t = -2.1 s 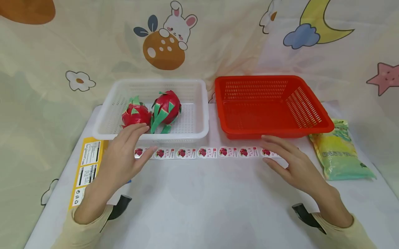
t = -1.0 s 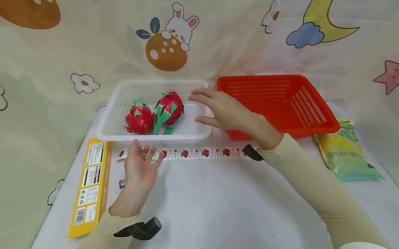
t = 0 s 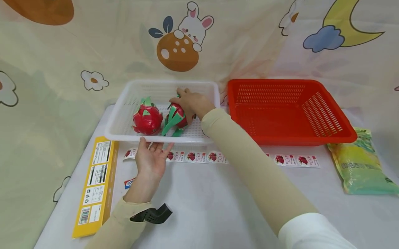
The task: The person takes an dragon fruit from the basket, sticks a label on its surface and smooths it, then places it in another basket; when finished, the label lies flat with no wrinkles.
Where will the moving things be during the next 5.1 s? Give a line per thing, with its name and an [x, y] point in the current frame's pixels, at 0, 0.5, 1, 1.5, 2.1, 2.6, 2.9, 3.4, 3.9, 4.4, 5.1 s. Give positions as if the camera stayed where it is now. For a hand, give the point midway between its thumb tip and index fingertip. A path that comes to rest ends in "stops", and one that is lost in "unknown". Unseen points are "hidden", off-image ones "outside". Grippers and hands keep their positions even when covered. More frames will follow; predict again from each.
dragon fruit with long green leaves: [179, 115] [185, 115] [188, 91] [228, 176] [223, 203] [228, 203] stops
long strip of labels: [215, 158] [215, 158] [215, 158] [215, 158] [215, 158] [215, 158] [215, 158] [215, 158] [221, 159] [226, 161] [221, 162]
white dragon fruit sticker: [216, 157] [216, 157] [216, 157] [216, 157] [216, 157] [216, 157] [216, 157] [216, 157] [216, 157] [226, 161] [221, 161]
left hand: [145, 134] [146, 134] [146, 133] [147, 133] [147, 133] [147, 133] [147, 133] [150, 134] [214, 166] [227, 159] [225, 161]
right hand: [178, 113] [182, 113] [190, 89] [231, 175] [225, 204] [224, 204] [252, 170] [242, 158] [243, 161] [245, 160] [232, 166]

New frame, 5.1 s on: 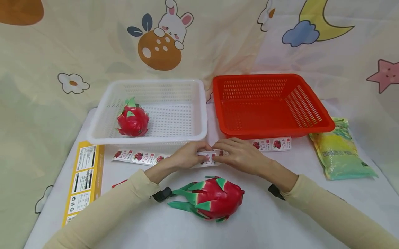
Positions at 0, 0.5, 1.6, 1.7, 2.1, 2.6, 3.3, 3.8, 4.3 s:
white dragon fruit sticker: [219, 154] hidden [242, 195] [239, 201] [232, 202] [231, 200] [232, 201] [230, 196] [231, 197]
white dragon fruit sticker: [208, 158] [204, 156] [198, 156] stops
left hand: [212, 158] [208, 154] [212, 190] [213, 192] [213, 192] [214, 191] [225, 189] [223, 186] [218, 197]
right hand: [219, 163] [229, 162] [246, 188] [241, 193] [234, 198] [231, 188] [230, 185] [230, 193] [239, 187]

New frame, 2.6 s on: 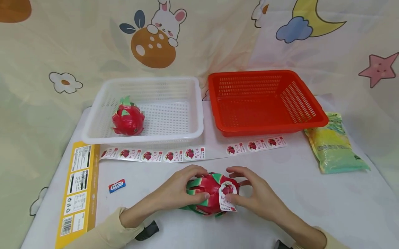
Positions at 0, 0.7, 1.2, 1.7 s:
left hand: [210, 188] [222, 186] [219, 183] [215, 194]

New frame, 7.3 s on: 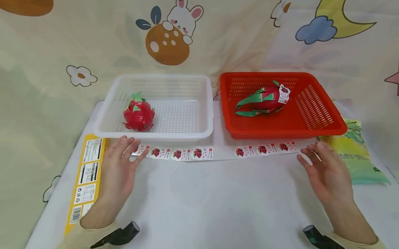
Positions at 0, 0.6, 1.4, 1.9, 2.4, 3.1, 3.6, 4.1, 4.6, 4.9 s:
dragon fruit with long green leaves: [138, 115] [138, 115] [138, 115] [139, 118] [139, 115] [141, 112] [152, 101] [183, 129] [228, 198] [230, 213]
right hand: [318, 139] [173, 91] [138, 104] [133, 112] [139, 108] [146, 104] [157, 94] [195, 120] [236, 187] [239, 205]

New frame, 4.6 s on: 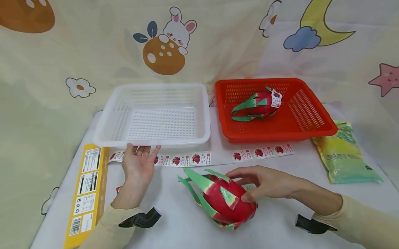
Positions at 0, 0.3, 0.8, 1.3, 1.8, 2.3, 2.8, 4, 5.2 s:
dragon fruit with long green leaves: [227, 201] [230, 216] [227, 223] stops
long strip of labels: [206, 158] [206, 158] [206, 158] [206, 158] [206, 158] [206, 161] [204, 163] [194, 163] [202, 161]
white dragon fruit sticker: [201, 158] [201, 158] [201, 158] [201, 158] [201, 158] [202, 161] [203, 163] [197, 161] [258, 184]
left hand: [133, 139] [133, 139] [133, 139] [149, 150] [194, 159] [194, 157] [190, 162] [190, 161] [219, 197]
right hand: [234, 189] [237, 206] [231, 219] [238, 185] [217, 156] [208, 157] [208, 159] [199, 166] [269, 175]

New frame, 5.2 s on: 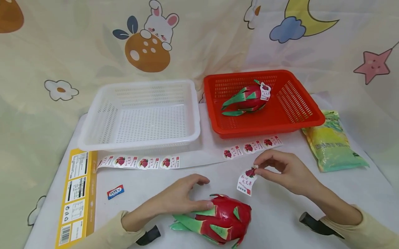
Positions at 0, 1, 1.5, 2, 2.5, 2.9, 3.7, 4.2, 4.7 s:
dragon fruit with long green leaves: [223, 219] [219, 207] [219, 204] [217, 201] [217, 202] [216, 201] stops
white dragon fruit sticker: [247, 181] [241, 190] [233, 200] [232, 198] [232, 199] [232, 198] [229, 194] stops
left hand: [211, 195] [217, 209] [217, 206] [216, 204] [217, 204] [216, 204] stops
right hand: [259, 170] [247, 180] [235, 191] [228, 185] [229, 180] [226, 189] [233, 194] [297, 125] [306, 119]

